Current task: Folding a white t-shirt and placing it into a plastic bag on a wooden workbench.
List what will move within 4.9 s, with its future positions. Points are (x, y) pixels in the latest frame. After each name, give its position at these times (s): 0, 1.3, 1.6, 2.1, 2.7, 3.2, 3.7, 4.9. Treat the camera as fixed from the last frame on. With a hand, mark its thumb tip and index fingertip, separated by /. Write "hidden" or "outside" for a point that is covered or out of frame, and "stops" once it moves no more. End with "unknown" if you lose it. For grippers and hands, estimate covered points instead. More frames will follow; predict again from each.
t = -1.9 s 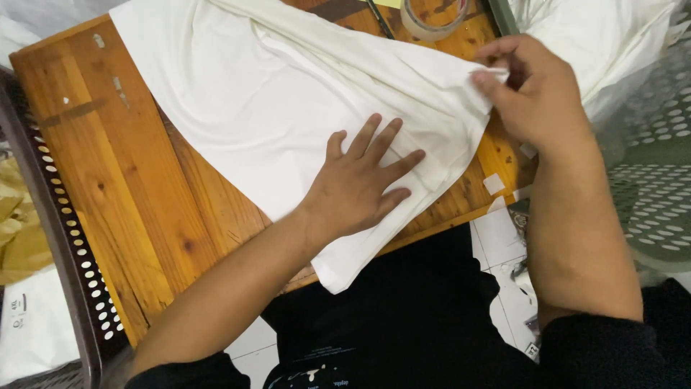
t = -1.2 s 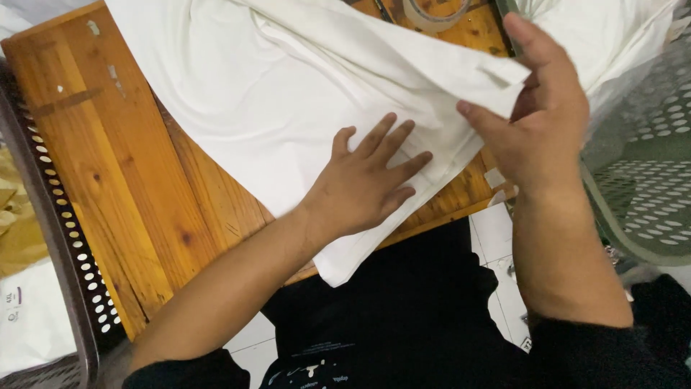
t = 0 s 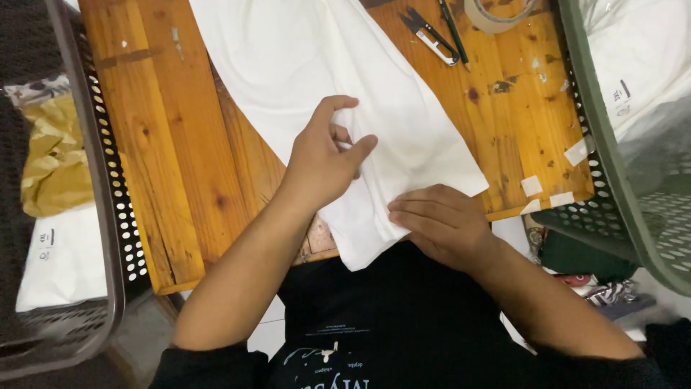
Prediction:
white t-shirt: (329, 92) (313, 100) (310, 94) (349, 93) (336, 88) (292, 158) (309, 165) (327, 159)
left hand: (368, 139)/(353, 106) (264, 108)/(241, 91) (262, 95)/(227, 80) outside (213, 99)/(213, 113) (296, 249)/(282, 267) (195, 97)/(172, 61) (163, 154)/(121, 156)
right hand: (396, 226)/(390, 218) (411, 182)/(420, 153) (416, 162)/(432, 111) (462, 181)/(451, 153) (492, 133)/(489, 82) (493, 103)/(480, 71) (558, 97)/(566, 60) (297, 92)/(284, 42)

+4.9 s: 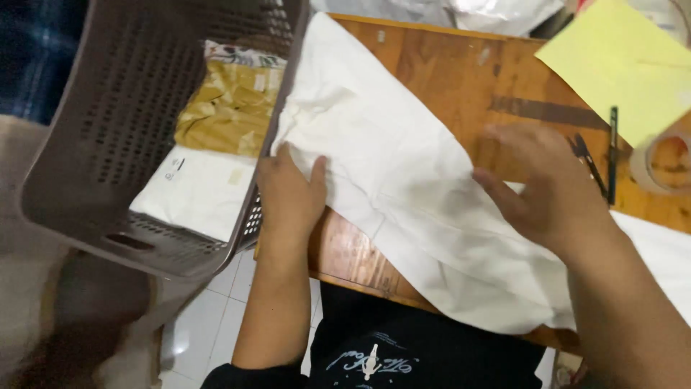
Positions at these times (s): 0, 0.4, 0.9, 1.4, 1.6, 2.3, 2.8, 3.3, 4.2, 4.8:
white t-shirt: (443, 221) (396, 180) (327, 152) (419, 223) (481, 196) (531, 241) (527, 216) (512, 217) (564, 229) (504, 212)
left hand: (322, 158)/(286, 143) (299, 145)/(280, 121) (217, 155)/(180, 125) (273, 164)/(255, 136) (473, 240)/(489, 216) (454, 154)/(436, 156) (503, 160)/(501, 128) (620, 176)/(670, 180) outside (625, 271)/(635, 282)
right hand: (478, 174)/(486, 133) (334, 94)/(364, 53) (263, 59)/(268, 30) (341, 153)/(327, 115) (520, 217)/(511, 199) outside outside outside outside outside

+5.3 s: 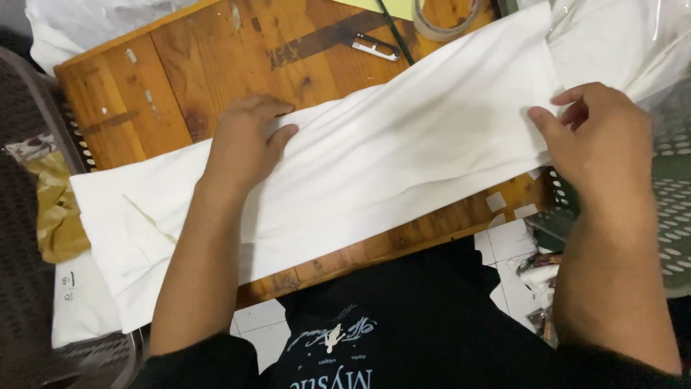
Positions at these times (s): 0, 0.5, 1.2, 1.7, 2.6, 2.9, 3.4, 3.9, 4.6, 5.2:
white t-shirt: (313, 184) (321, 179) (319, 176) (317, 173) (324, 173) (331, 175) (354, 174) (352, 168) (350, 178) (342, 172)
left hand: (294, 128)/(292, 109) (332, 114)/(331, 104) (335, 104)/(332, 93) (317, 66)/(320, 74) (360, 79)/(353, 88) (379, 62)/(383, 73) (434, 85)/(430, 84) (429, 75)/(428, 79) (433, 57)/(414, 73) (458, 79)/(444, 34)
right hand: (533, 111)/(559, 107) (509, 42)/(534, 43) (542, 8)/(553, 6) (537, 17)/outside (504, 59)/(558, 5) (562, 100)/(598, 79) (602, 88)/(608, 85) (579, 32)/outside (573, 11)/outside outside

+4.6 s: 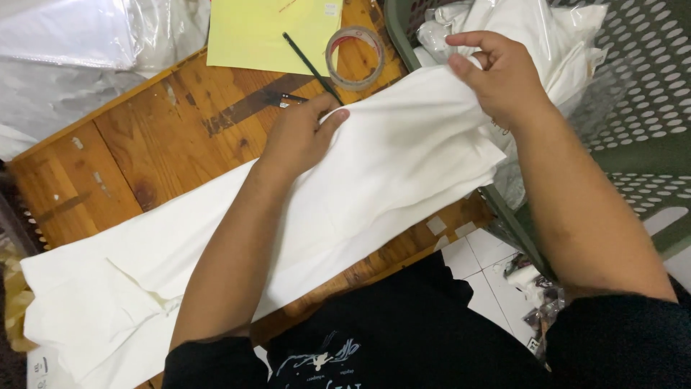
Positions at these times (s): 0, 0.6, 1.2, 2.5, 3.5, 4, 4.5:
white t-shirt: (292, 227) (285, 222) (273, 218) (255, 230) (253, 234) (254, 233) (261, 226)
left hand: (343, 111)/(332, 125) (371, 125)/(349, 90) (356, 198)/(368, 210) (324, 246)/(323, 227) (376, 260)/(361, 210) (372, 259)/(361, 211) (352, 250)/(353, 220)
right hand: (452, 57)/(448, 42) (443, 40)/(450, 29) (485, 171)/(466, 133) (442, 119)/(460, 78) (445, 114)/(452, 90) (452, 108)/(462, 120) (458, 108)/(456, 97)

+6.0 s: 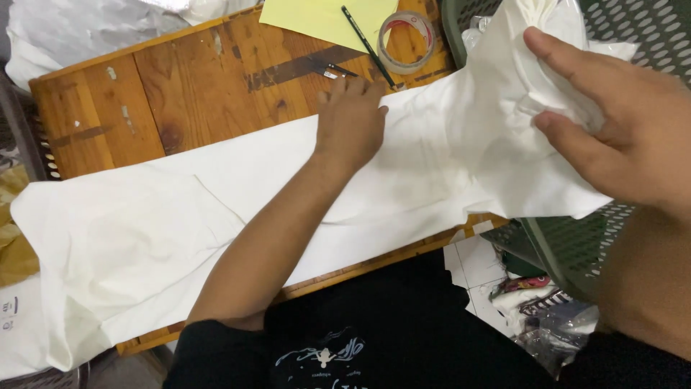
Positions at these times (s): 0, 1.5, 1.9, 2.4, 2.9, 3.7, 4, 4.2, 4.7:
white t-shirt: (308, 205) (261, 203) (260, 202) (248, 213) (238, 202) (233, 208) (233, 206) (234, 213) (226, 212)
left hand: (382, 109)/(379, 84) (282, 166)/(289, 155) (277, 188)/(215, 139) (281, 205)/(261, 165) (277, 215)/(252, 164) (267, 253)/(258, 214) (285, 268)/(261, 226) (283, 278)/(272, 238) (273, 285)/(268, 238)
right hand: (546, 117)/(538, 31) (310, 295)/(280, 238) (431, 217)/(432, 187) (402, 228)/(402, 201) (402, 217)/(382, 204) (359, 247)/(336, 223) (349, 285)/(316, 241) (337, 262)/(309, 230) (323, 241)/(306, 200)

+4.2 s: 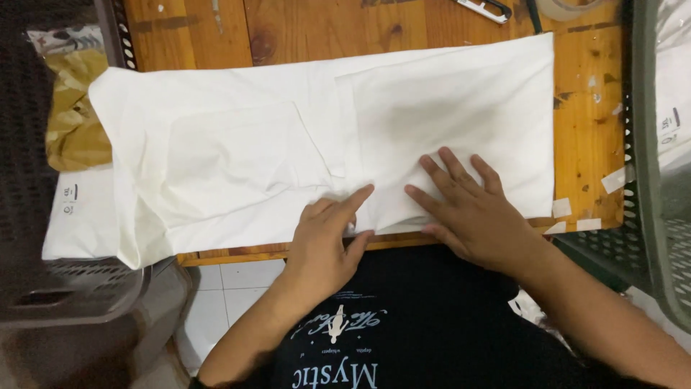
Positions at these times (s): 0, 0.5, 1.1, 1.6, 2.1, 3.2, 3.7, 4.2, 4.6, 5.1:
white t-shirt: (329, 151) (323, 148) (312, 151) (308, 154) (309, 151) (329, 150) (475, 148) (457, 151) (291, 202) (335, 155)
left hand: (371, 233)/(371, 188) (363, 239)/(370, 188) (351, 236)/(362, 198) (346, 240)/(339, 238) (347, 234)/(347, 219) (424, 215)/(416, 148) (482, 222)/(496, 158) (434, 180)/(461, 138) (182, 125)/(253, 99) (296, 197)/(344, 114)
right hand: (426, 229)/(408, 188) (419, 203)/(410, 153) (358, 91)/(336, 101) (340, 68)/(338, 81) (330, 56)/(310, 57) (549, 121)/(544, 105) unknown

